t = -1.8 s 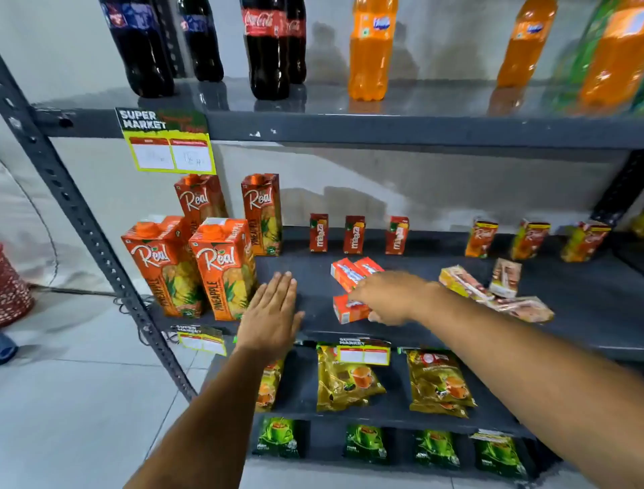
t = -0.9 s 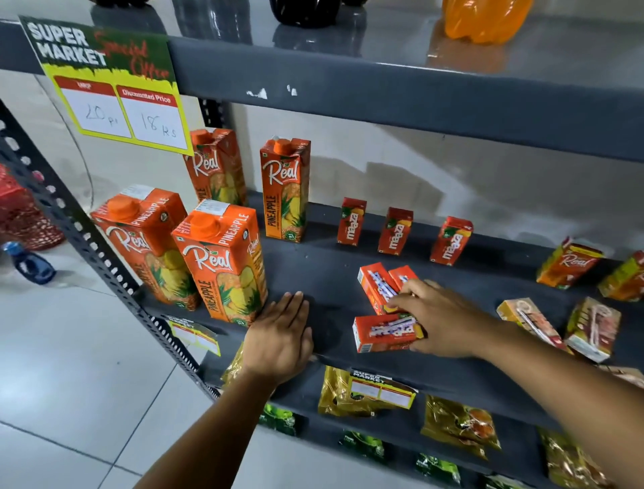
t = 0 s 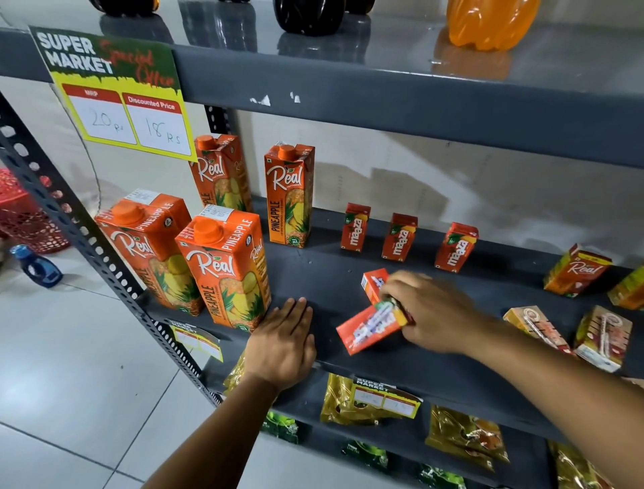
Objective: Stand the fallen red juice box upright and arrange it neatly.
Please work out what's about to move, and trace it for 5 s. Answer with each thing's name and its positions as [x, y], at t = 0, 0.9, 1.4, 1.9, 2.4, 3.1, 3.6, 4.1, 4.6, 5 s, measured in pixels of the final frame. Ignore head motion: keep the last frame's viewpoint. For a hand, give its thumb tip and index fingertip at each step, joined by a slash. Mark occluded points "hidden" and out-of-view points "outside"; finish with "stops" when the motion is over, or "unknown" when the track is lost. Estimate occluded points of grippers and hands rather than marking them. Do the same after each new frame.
small red Maaza juice box: [371, 326] [335, 293] [339, 291] [339, 285] stops
small red Maaza juice box: [375, 285] [375, 285] [375, 285] [375, 285] [375, 285] [397, 297] [397, 296] [400, 293] [394, 295] [390, 294]
right hand: [398, 330]/[380, 301] [364, 265]/[313, 260] [344, 288]/[335, 272] [361, 287]/[376, 272] [392, 337]/[407, 284] [389, 282]/[417, 279] [390, 281]/[414, 278] [393, 290]/[399, 255] [381, 279]/[391, 273] [415, 258]/[421, 260]

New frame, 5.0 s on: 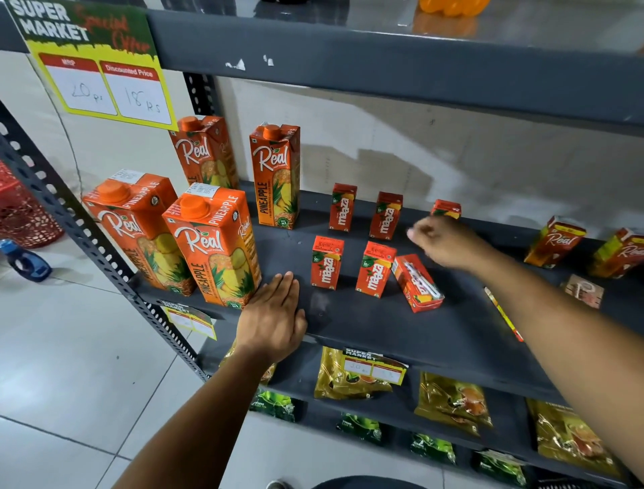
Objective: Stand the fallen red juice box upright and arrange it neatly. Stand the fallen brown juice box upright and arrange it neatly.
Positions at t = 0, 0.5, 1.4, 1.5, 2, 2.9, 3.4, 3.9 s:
small red Maaza juice box: [417, 282] [419, 280] [433, 280] stops
small brown Real juice box: [591, 349] [591, 349] [591, 349] [591, 349] [591, 349] outside outside outside
left hand: [298, 311]/[290, 286] [299, 310]/[289, 286] [300, 310]/[289, 287] [300, 309]/[289, 286] [300, 308]/[294, 290] [498, 347]/[467, 314] [501, 341]/[479, 306] [498, 346]/[475, 310]
right hand: [400, 233]/[406, 235] [430, 302]/[436, 275] [430, 281]/[425, 233] [430, 277]/[426, 251] [457, 233]/[474, 226] [608, 374]/[583, 334] outside outside

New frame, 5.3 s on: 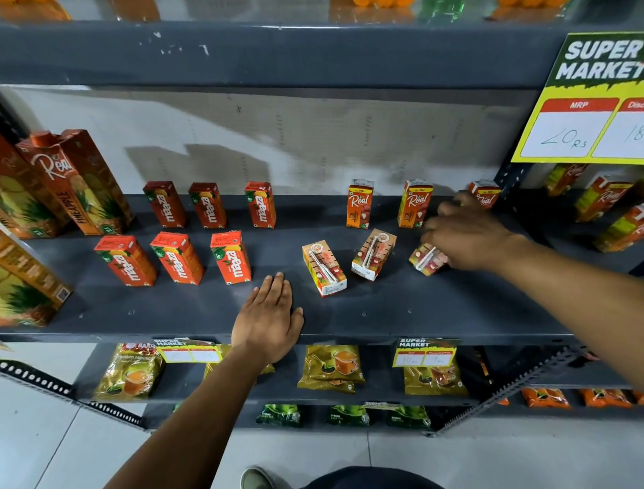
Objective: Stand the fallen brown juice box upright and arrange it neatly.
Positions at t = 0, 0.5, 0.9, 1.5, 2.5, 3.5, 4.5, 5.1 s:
small brown Real juice box: [430, 257] [433, 237] [434, 248] stops
small brown Real juice box: [373, 254] [373, 254] [373, 254] [373, 254] [369, 255] [376, 247] [381, 242] [380, 247]
right hand: [439, 258]/[430, 242] [419, 248]/[436, 239] [410, 260]/[445, 248] [409, 261]/[456, 238] [350, 241]/[391, 234] [359, 266]/[390, 253] [363, 257]/[393, 243] [371, 268]/[387, 248]

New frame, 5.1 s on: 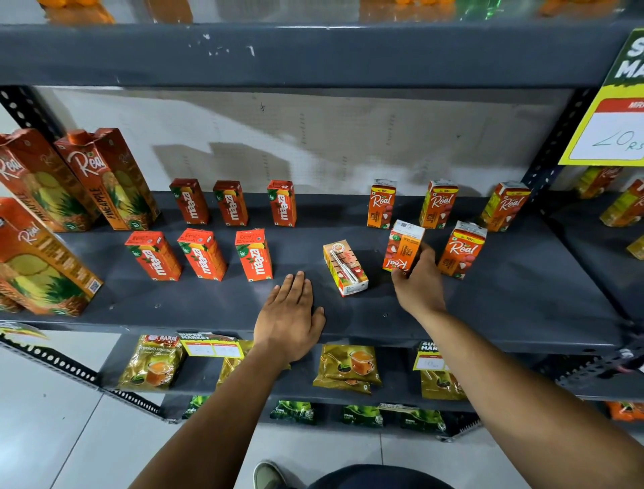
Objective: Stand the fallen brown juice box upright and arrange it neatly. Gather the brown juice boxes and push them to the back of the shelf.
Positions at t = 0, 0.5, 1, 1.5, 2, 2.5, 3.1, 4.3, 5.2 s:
small brown Real juice box: [462, 250] [462, 250] [462, 250] [462, 250] [462, 250] [462, 250] [462, 250] [467, 250] [482, 295]
small brown Real juice box: [402, 248] [398, 238] [398, 246] [398, 253] [398, 253] [398, 253] [398, 253] [433, 246] [439, 294]
small brown Real juice box: [345, 267] [345, 267] [345, 267] [354, 278] [526, 276] [516, 259] [517, 260] [489, 255] [500, 295]
left hand: [320, 304]/[307, 276] [319, 304]/[306, 275] [319, 304]/[306, 276] [318, 305]/[305, 276] [355, 303]/[343, 275] [357, 304]/[342, 276] [357, 305]/[343, 276] [435, 231]/[427, 235] [462, 292]/[442, 274]
right hand: [393, 270]/[409, 250] [402, 238]/[391, 212] [365, 248]/[357, 230] [365, 297]/[373, 275] [523, 259]/[548, 240] [505, 241]/[530, 233] [524, 237]/[532, 221] [519, 228]/[497, 232] [528, 264]/[502, 265]

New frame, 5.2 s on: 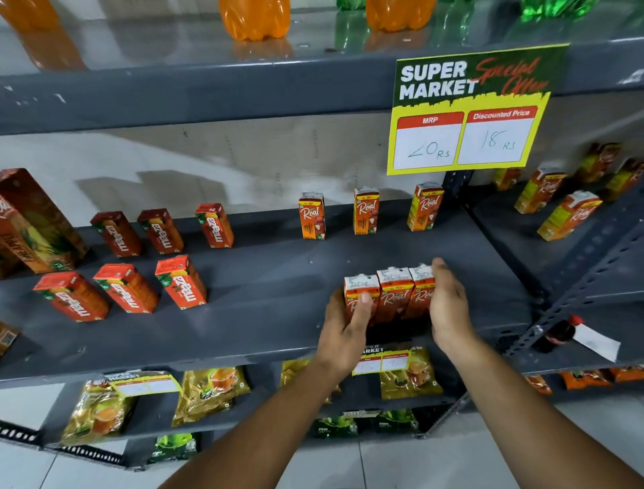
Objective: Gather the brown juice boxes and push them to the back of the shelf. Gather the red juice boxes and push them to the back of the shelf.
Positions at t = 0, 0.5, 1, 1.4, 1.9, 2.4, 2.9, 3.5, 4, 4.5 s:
small red Maaza juice box: [71, 296] [71, 296] [71, 296] [71, 296] [71, 296] [71, 296] [71, 296] [92, 292] [97, 295] [89, 327]
small red Maaza juice box: [127, 288] [127, 288] [127, 288] [127, 288] [127, 288] [127, 288] [127, 288] [127, 288] [130, 290] [124, 323]
small red Maaza juice box: [181, 281] [181, 281] [181, 281] [181, 281] [181, 281] [181, 281] [181, 281] [166, 284] [152, 286] [149, 319]
left hand: [371, 295]/[359, 279] [386, 308]/[373, 284] [383, 318]/[368, 289] [384, 319]/[369, 291] [373, 309]/[352, 272] [131, 364]/[151, 342] outside/[7, 296] [75, 263]/[91, 279] [85, 267]/[102, 280] [43, 303]/[106, 307]
right hand: [436, 260]/[423, 262] [435, 257]/[409, 267] [434, 264]/[416, 272] [434, 266]/[414, 274] [466, 257]/[426, 262] [341, 278]/[333, 265] [196, 249]/[200, 244] [166, 253]/[166, 271] [158, 258]/[147, 274] [154, 292]/[145, 313]

